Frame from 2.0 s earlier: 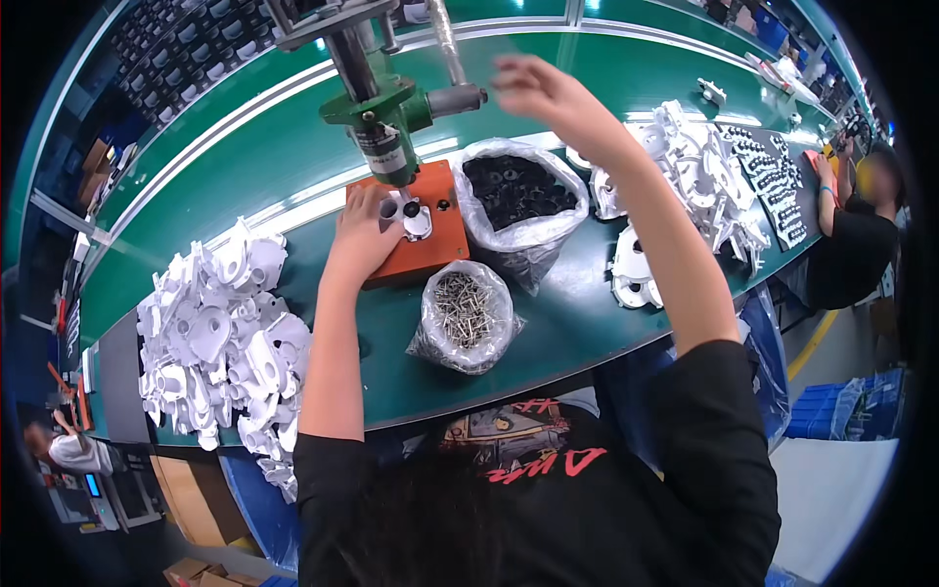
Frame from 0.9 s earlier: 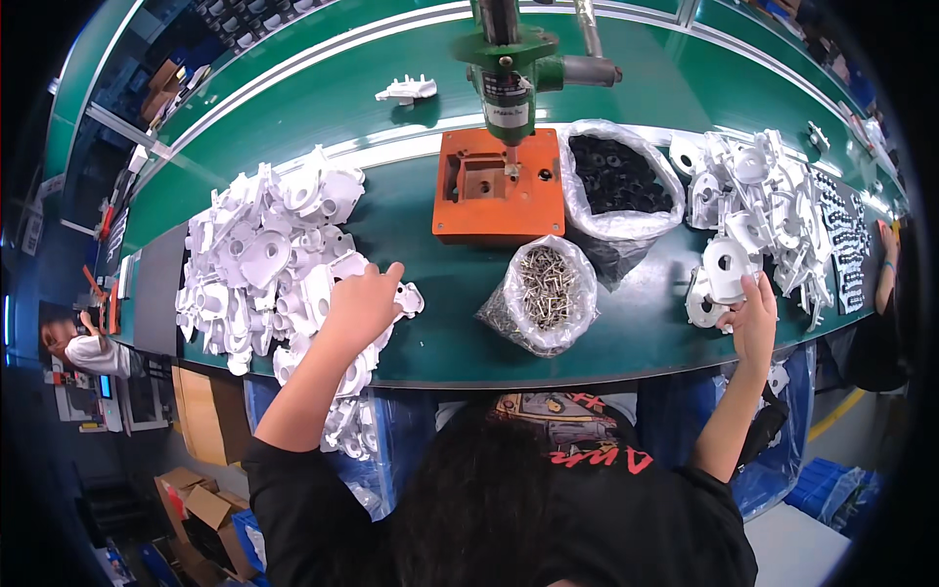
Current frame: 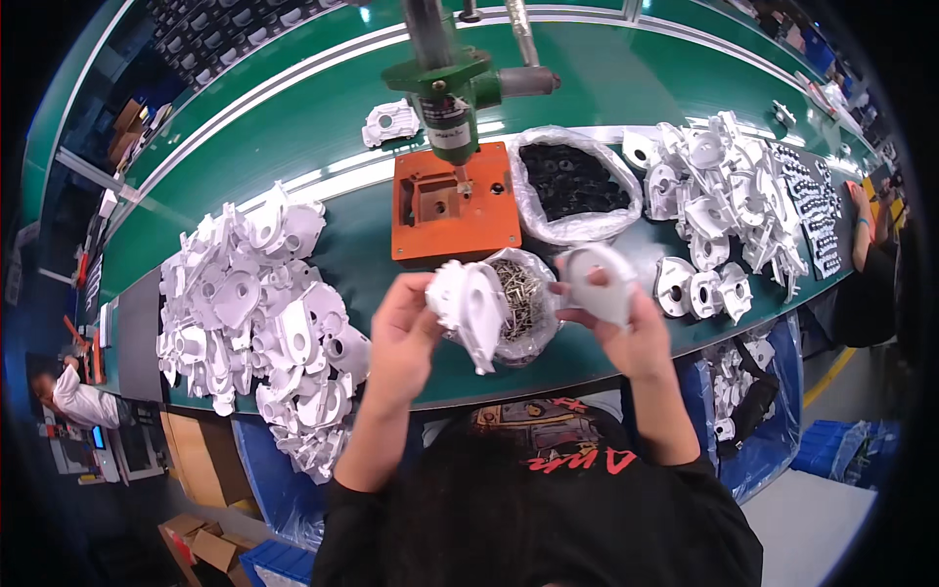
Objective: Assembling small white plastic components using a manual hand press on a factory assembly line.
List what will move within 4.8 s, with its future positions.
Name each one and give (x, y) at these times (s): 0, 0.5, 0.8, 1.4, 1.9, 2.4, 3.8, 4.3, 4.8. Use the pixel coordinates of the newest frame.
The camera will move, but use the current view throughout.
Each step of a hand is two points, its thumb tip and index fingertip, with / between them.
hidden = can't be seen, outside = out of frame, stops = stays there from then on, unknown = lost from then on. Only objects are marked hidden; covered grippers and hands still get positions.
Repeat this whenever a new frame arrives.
white plastic housing with tube socket: (467, 308) (512, 312) (532, 291) (455, 192) stops
white plastic cover plate with hole: (597, 283) (534, 312) (561, 297) (473, 196) (471, 199) (472, 206) hidden (473, 207) (474, 206)
small black plastic cap: hidden hidden hidden hidden hidden (556, 190) (469, 191) stops
left hand: (437, 303)/(442, 277) (503, 318)/(495, 289) (541, 351)/(499, 270) (440, 220)/(441, 205) (450, 216)/(441, 207) (455, 220)/(447, 214) (458, 214)/(447, 207) stops
right hand: (630, 293)/(586, 267) (520, 372)/(539, 268) (541, 350)/(573, 237) (544, 192)/(548, 182) (546, 192)/(550, 186) (548, 195)/(553, 179) (478, 206)/(470, 193) (511, 244)/(506, 233) (510, 291)/(504, 281)

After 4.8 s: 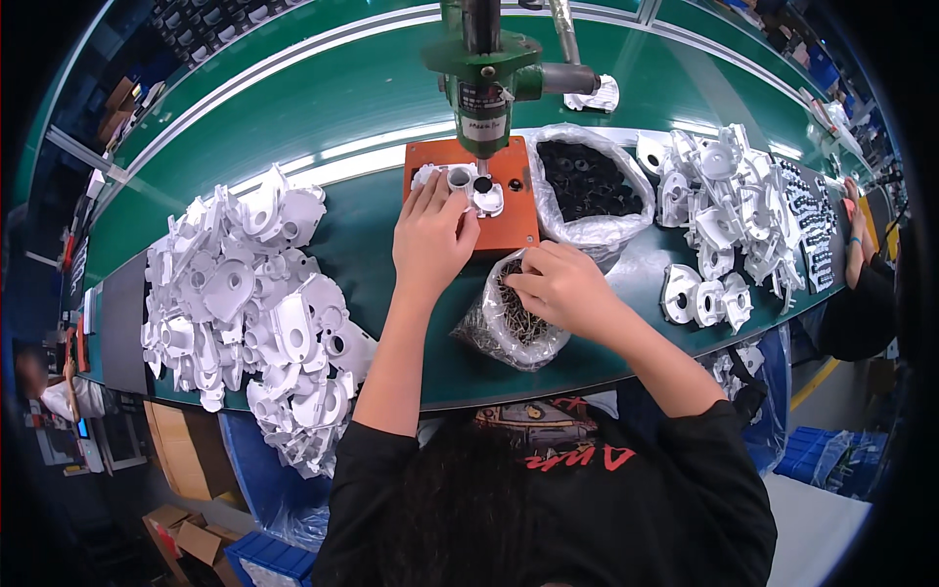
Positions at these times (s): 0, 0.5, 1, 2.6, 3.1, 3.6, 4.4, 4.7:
small metal pin: hidden (513, 276) (497, 180) (483, 175) (484, 175) (481, 175) hidden hidden
right hand: (521, 291)/(515, 281) (526, 280)/(523, 271) (507, 179)/(510, 175) (482, 181)/(487, 173) (486, 185)/(494, 174) (499, 196)/(486, 180) (520, 212)/(496, 195) (629, 89)/(623, 75)

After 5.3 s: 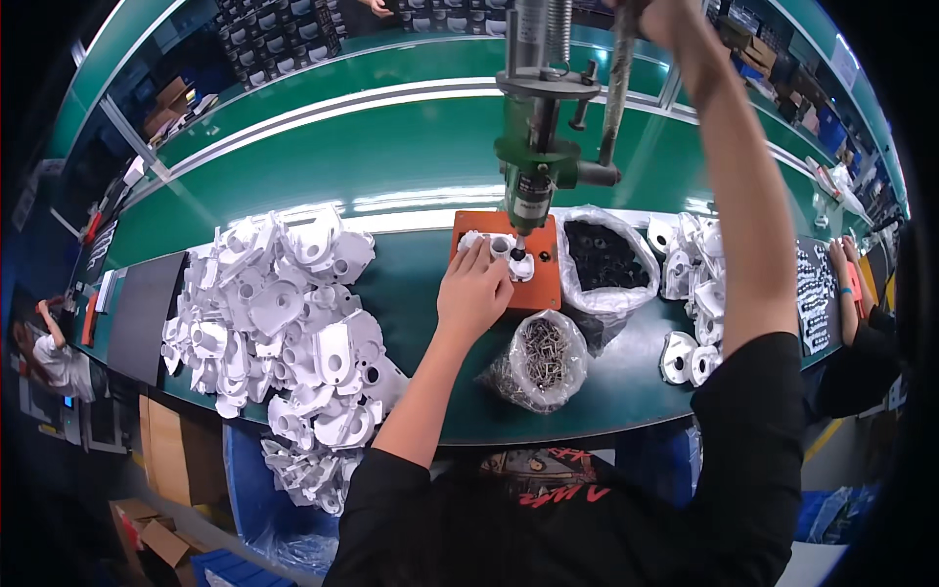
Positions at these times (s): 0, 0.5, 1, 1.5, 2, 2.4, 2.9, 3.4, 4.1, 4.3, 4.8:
white plastic housing with tube socket: (499, 251) (511, 246) (530, 252) (468, 196) (639, 174) stops
white plastic housing with tube socket: hidden hidden hidden hidden (360, 331) (349, 333) (399, 322) (543, 331) (572, 337) (574, 341) (568, 348)
white plastic cover plate with hole: (706, 364) (706, 364) (706, 364) (706, 364) (703, 360) (702, 357) (686, 325) (554, 383) (600, 347) (603, 342) (594, 352)
metal press lever with red grip: (618, 81) (620, 273) (675, 149) (602, 114) stops
left hand: (502, 271)/(498, 265) (503, 271)/(497, 266) (498, 259)/(488, 231) (425, 192)/(409, 177) (380, 355)/(358, 337) (356, 346)/(323, 311) (399, 329)/(371, 270) (539, 330)/(520, 261) (557, 368)/(550, 335) (558, 381)/(556, 342) (555, 394)/(559, 367)
right hand: outside (586, 436)/(615, 419) (723, 142)/(631, 96) (682, 298)/(679, 279) (711, 385)/(701, 345) (709, 380)/(696, 343) (674, 355)/(699, 289) (541, 422)/(551, 341) (570, 392)/(602, 316) (573, 386)/(605, 312) (568, 394)/(593, 316)

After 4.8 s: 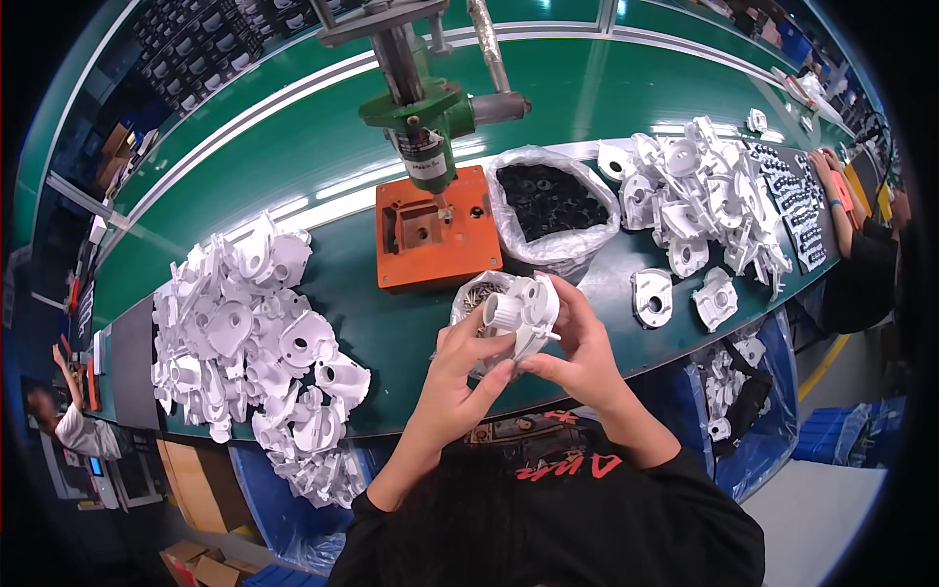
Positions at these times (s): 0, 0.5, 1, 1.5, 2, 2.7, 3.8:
white plastic housing with tube socket: (508, 316) (508, 322) (480, 289) (436, 221) (428, 218) stops
white plastic cover plate with hole: (538, 316) (538, 325) (507, 285) (460, 219) (449, 228) stops
small black plastic cap: hidden hidden hidden (563, 212) (469, 206) (449, 211) (446, 217)
left hand: (506, 369)/(505, 338) (513, 379)/(508, 343) (459, 334)/(452, 309) (431, 249)/(420, 239) (420, 244)/(411, 239) (414, 245)/(411, 236) (434, 245)/(431, 236)
right hand: (517, 368)/(537, 271) (524, 380)/(522, 281) (546, 275)/(541, 261) (559, 213)/(571, 211) (471, 199)/(475, 196) (449, 209)/(452, 207) (476, 337)/(475, 322)

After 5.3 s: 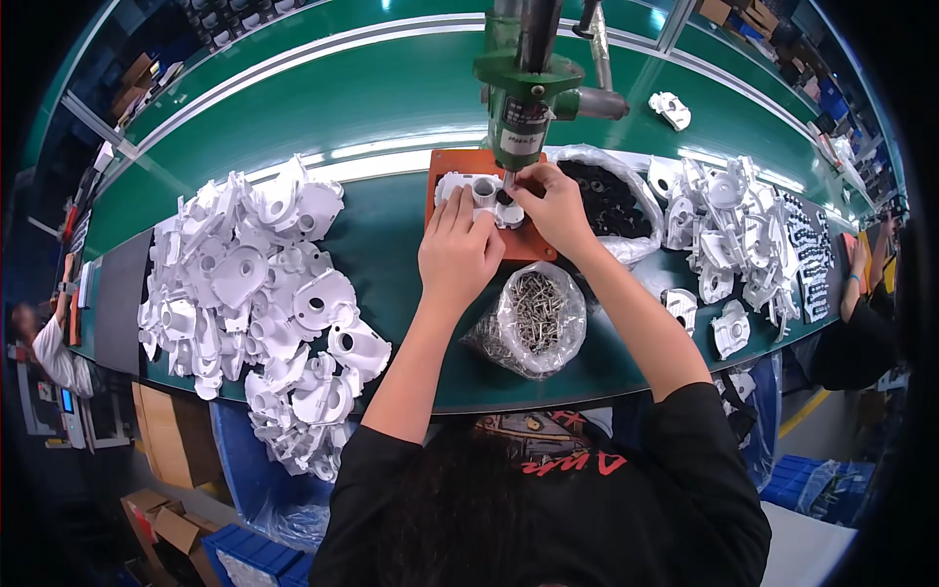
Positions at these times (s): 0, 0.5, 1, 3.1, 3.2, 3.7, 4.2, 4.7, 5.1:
white plastic housing with tube socket: (481, 195) (484, 192) (478, 188) (499, 199) (521, 197) (422, 136) (477, 100) stops
white plastic housing with tube socket: (358, 346) (358, 346) (358, 346) (358, 346) (358, 346) (358, 346) (365, 353) (458, 308) (578, 337)
white plastic cover plate with hole: (679, 310) (679, 310) (679, 310) (679, 310) (679, 310) (679, 310) (660, 314) (636, 337) (589, 357)
metal press lever with red grip: (600, 43) (600, 43) (600, 43) (728, 94) (652, 56) (600, 56) stops
left hand: (488, 224)/(482, 218) (491, 225)/(482, 220) (491, 228)/(481, 221) (482, 208)/(465, 172) (492, 199)/(477, 162) (392, 134)/(380, 112) (360, 339)/(334, 317) (426, 324)/(414, 288) (544, 384)/(572, 363)
right hand: (511, 187)/(513, 176) (518, 205)/(515, 186) (525, 231)/(513, 193) unknown

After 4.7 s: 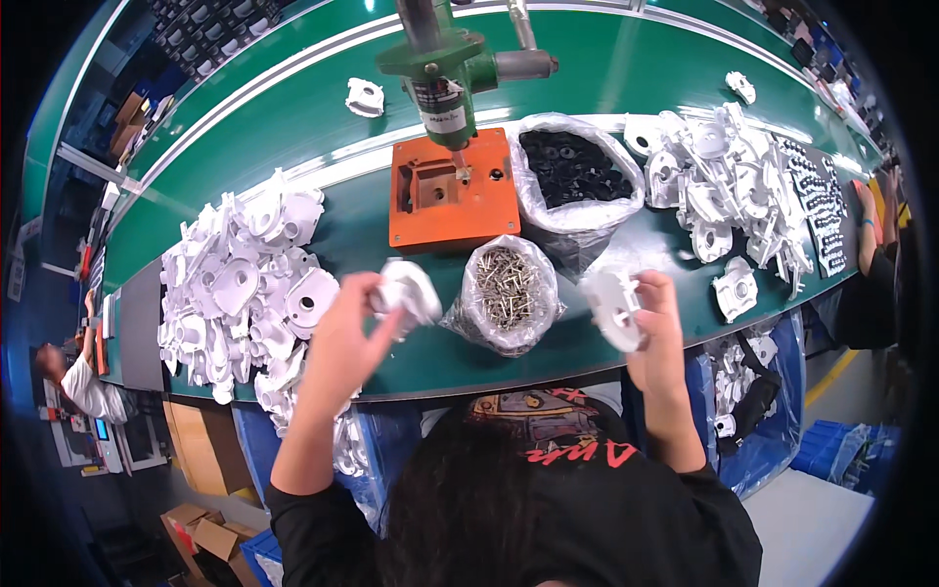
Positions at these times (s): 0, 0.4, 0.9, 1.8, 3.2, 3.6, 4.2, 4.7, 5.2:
white plastic housing with tube socket: (406, 293) (527, 310) (527, 322) (442, 177) (435, 179) stops
white plastic cover plate with hole: (615, 305) (550, 330) (553, 341) (462, 183) (467, 196) stops
small black plastic cap: hidden hidden hidden (591, 175) (465, 180) (464, 179) (484, 173) hidden hidden
small black plastic cap: hidden hidden hidden hidden hidden hidden (573, 148) (475, 168) (468, 178)
left hand: (393, 313)/(376, 280) (510, 362)/(530, 338) (516, 379)/(538, 354) (428, 206)/(428, 194) (449, 204)/(442, 199) stops
right hand: (635, 310)/(634, 273) (565, 315)/(549, 263) (559, 319)/(539, 283) (593, 182)/(590, 170) (468, 177)/(473, 170) (476, 170)/(471, 158) (566, 150)/(570, 138) (484, 167)/(475, 157) (469, 168)/(471, 156)

